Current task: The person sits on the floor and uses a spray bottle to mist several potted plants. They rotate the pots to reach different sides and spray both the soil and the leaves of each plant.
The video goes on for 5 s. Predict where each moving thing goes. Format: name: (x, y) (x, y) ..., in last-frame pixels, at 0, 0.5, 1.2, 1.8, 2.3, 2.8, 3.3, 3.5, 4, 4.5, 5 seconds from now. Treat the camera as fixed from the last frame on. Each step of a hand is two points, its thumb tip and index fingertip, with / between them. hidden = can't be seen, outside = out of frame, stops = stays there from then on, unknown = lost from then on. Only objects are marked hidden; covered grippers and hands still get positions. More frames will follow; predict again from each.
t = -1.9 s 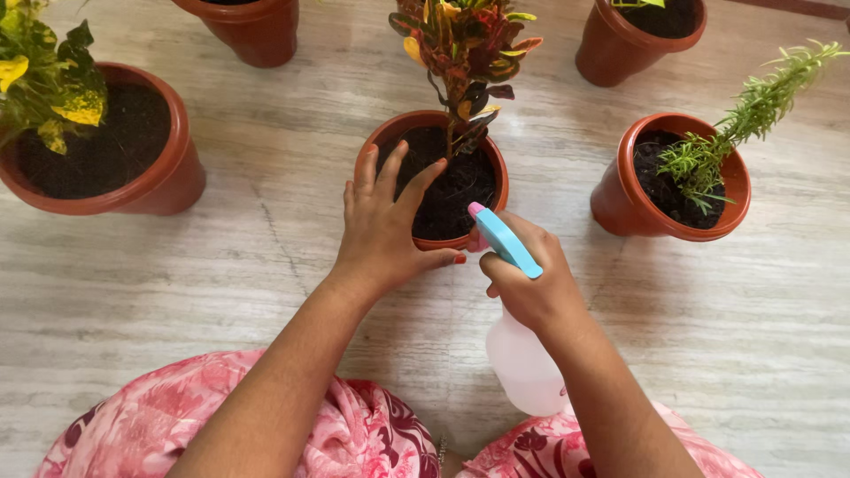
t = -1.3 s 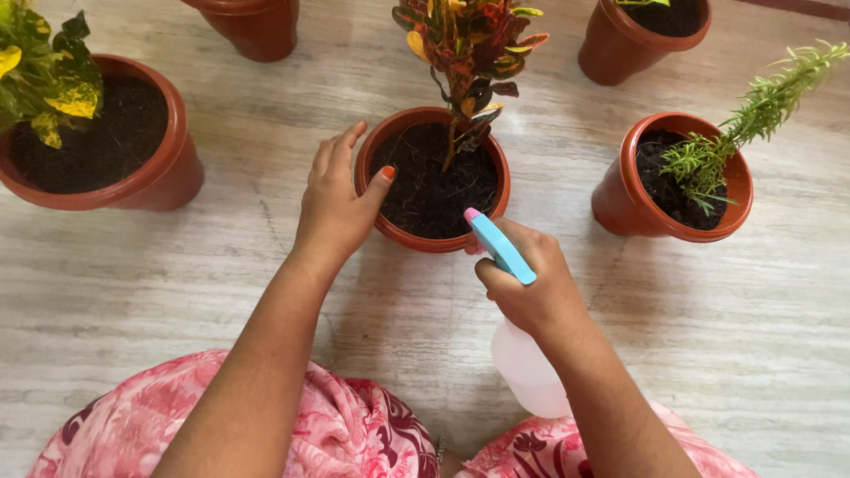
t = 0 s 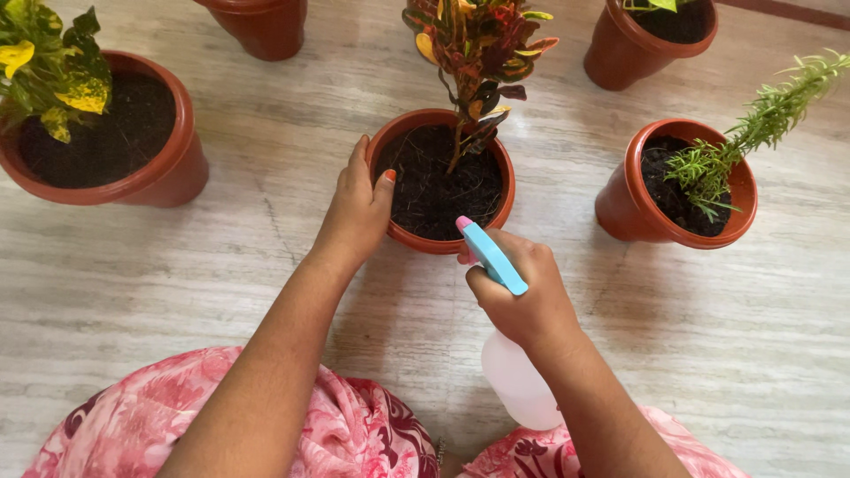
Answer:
spray bottle with blue trigger head: (513, 351) (511, 344) (510, 338) (512, 338) (515, 337) (514, 337) (514, 336) stops
left hand: (389, 173)/(360, 136) (387, 167)/(356, 126) (418, 236)/(371, 201) (442, 223)/(361, 201) (405, 207)/(350, 147) (432, 227)/(362, 188) (426, 211)/(345, 180) (428, 223)/(360, 175) (418, 207)/(343, 184) (402, 200)/(344, 155) (423, 210)/(362, 169)
right hand: (479, 270)/(465, 257) (488, 265)/(471, 250) (490, 258)/(476, 240) (490, 256)/(476, 248) (493, 255)/(478, 249) (487, 249)/(474, 243) (492, 253)/(480, 243) stops

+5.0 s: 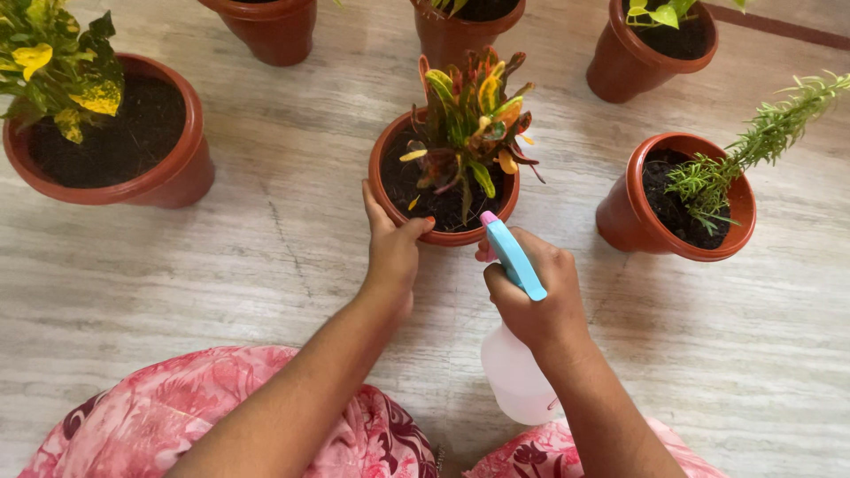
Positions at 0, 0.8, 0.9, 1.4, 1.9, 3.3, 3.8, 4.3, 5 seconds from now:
left hand: (429, 221)/(369, 178) (421, 219)/(360, 172) (410, 213)/(358, 164) (423, 212)/(399, 177) (446, 224)/(367, 194) (425, 224)/(372, 175) (456, 230)/(366, 194) (418, 212)/(358, 164) (426, 202)/(392, 169)

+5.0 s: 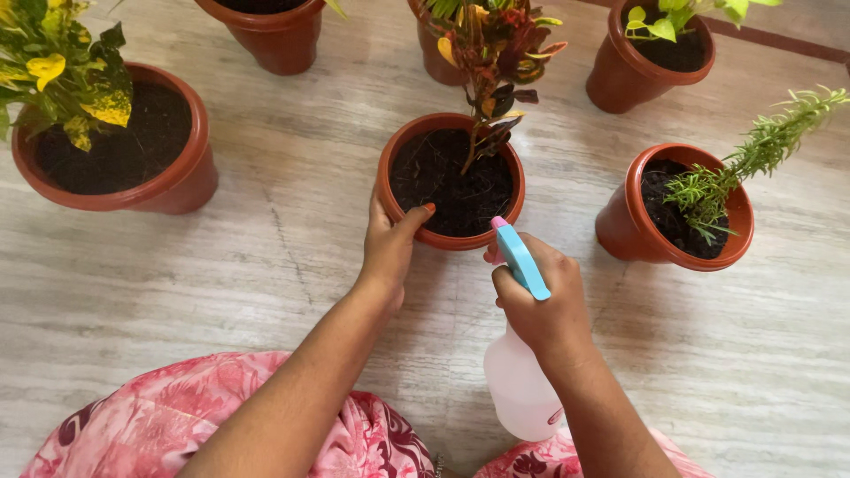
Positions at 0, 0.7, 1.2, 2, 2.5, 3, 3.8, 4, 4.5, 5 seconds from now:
spray bottle with blue trigger head: (515, 353) (514, 331) (503, 316) (512, 314) (512, 300) (513, 295) (512, 297) (513, 297) (514, 298) (520, 289)
potted red-leaved croton: (453, 173) (453, 170) (450, 169) (455, 163) (455, 163) (442, 169) (376, 140) (347, 121) (310, 103) (310, 103)
left hand: (427, 208)/(393, 175) (425, 212)/(394, 185) (419, 208)/(380, 189) (378, 197)/(336, 153) (418, 74)/(391, 50) (411, 104)/(403, 125) (310, 120)/(315, 137) (280, 111)/(291, 128) (302, 187)/(335, 183) (465, 74)/(439, 71)
right hand: (506, 269)/(489, 256) (521, 260)/(506, 229) (517, 255)/(507, 219) (529, 242)/(519, 209) (522, 241)/(516, 200) (524, 241)/(519, 197) (520, 242)/(511, 202) (521, 243)/(512, 203) (524, 242)/(516, 203) (529, 235)/(528, 196)

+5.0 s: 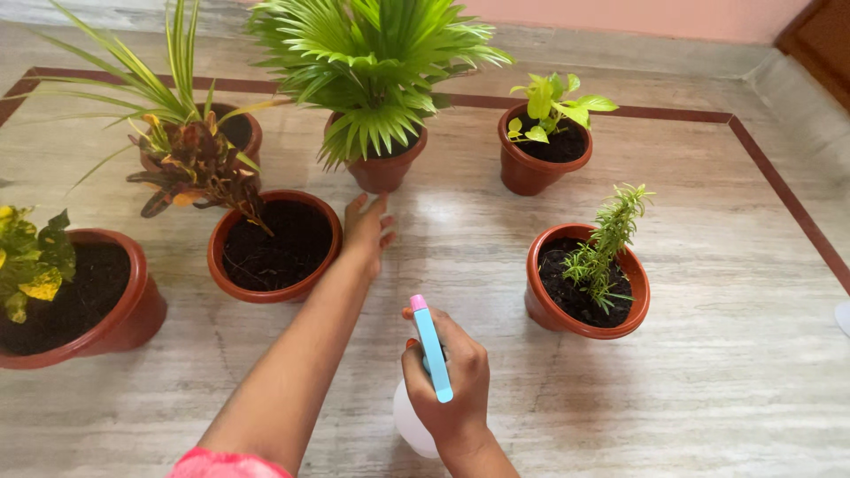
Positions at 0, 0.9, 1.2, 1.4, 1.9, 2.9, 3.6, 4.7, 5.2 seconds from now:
spray bottle with blue trigger head: (412, 401) (422, 403) (437, 419) (437, 437) outside outside outside outside outside
potted green fan palm: (377, 109) (392, 135) (414, 234) (413, 243) (408, 278) (367, 324) stops
left hand: (384, 197)/(368, 195) (371, 180)/(368, 172) (383, 230)/(384, 221) (388, 241)/(391, 233) (367, 306)/(375, 296) outside outside outside outside
right hand: (418, 347)/(410, 313) (426, 338)/(431, 294) (461, 333)/(452, 311) (452, 358)/(444, 332) (456, 451)/(455, 391) outside outside outside outside

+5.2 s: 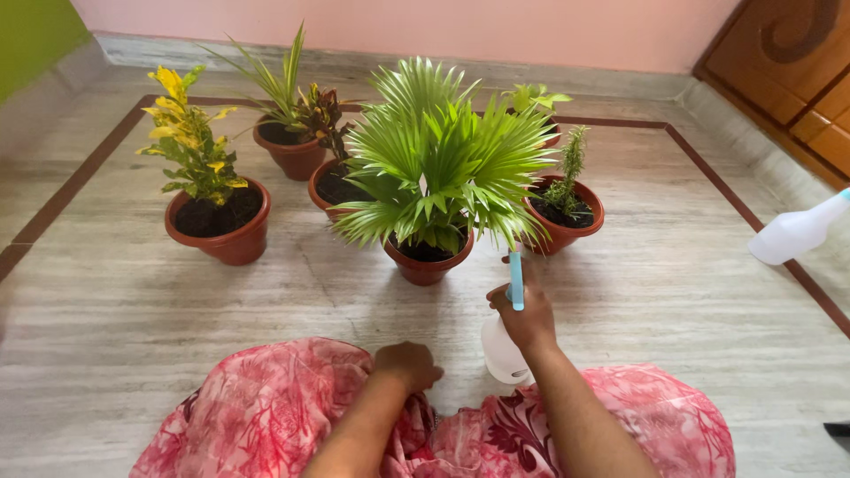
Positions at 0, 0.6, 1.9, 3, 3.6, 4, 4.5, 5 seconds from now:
spray bottle with blue trigger head: (503, 336) (503, 328) (509, 338) (518, 329) stops
potted green fan palm: (430, 197) (441, 194) (452, 197) (469, 204) stops
left hand: (440, 373)/(426, 377) (455, 296)/(447, 250) (459, 266)/(463, 244) (462, 231)/(469, 225) (476, 283)/(472, 264) (494, 281)/(512, 243) (450, 196)/(480, 194) (445, 202)/(476, 198)
right hand: (495, 292)/(505, 262) (481, 277)/(488, 254) (485, 275)/(496, 255) (467, 288)/(467, 267) (463, 283)/(470, 265) (465, 294)/(467, 263) stops

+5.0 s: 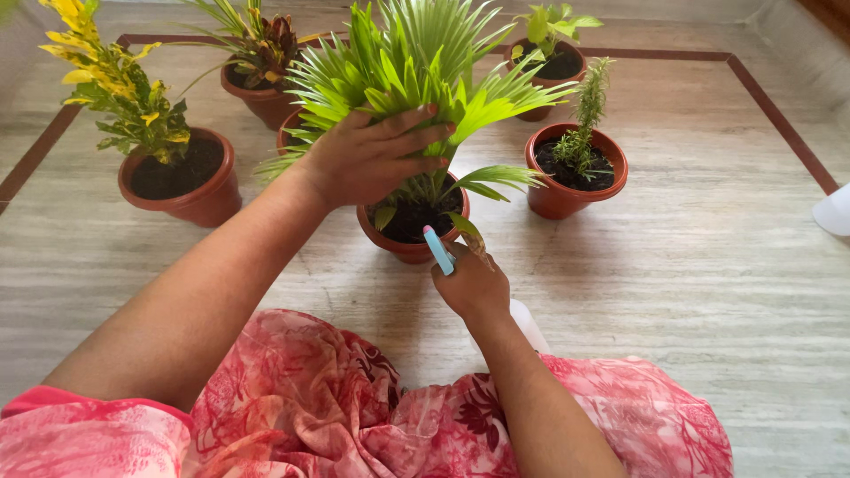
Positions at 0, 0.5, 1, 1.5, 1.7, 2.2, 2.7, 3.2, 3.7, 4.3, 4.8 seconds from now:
spray bottle with blue trigger head: (499, 311) (502, 313) (503, 310) (505, 308) (505, 308) (503, 310) (510, 307) stops
left hand: (405, 162)/(441, 157) (396, 167)/(434, 160) (392, 167)/(434, 162) (392, 168)/(432, 163) (392, 169)/(432, 163) (402, 186)/(439, 175) (435, 265)/(460, 244) (405, 252)/(386, 256) (375, 229)/(376, 229) (405, 277)/(394, 257) (392, 233)/(424, 188)
right hand: (439, 266)/(442, 239) (439, 266)/(443, 245) (444, 263)/(453, 245) (445, 262)/(456, 239) (445, 263)/(455, 245) (439, 270)/(443, 244) (450, 261)/(461, 246) (449, 262)/(458, 238) (450, 262)/(459, 239) (450, 259)/(457, 252) (446, 267)/(449, 243)

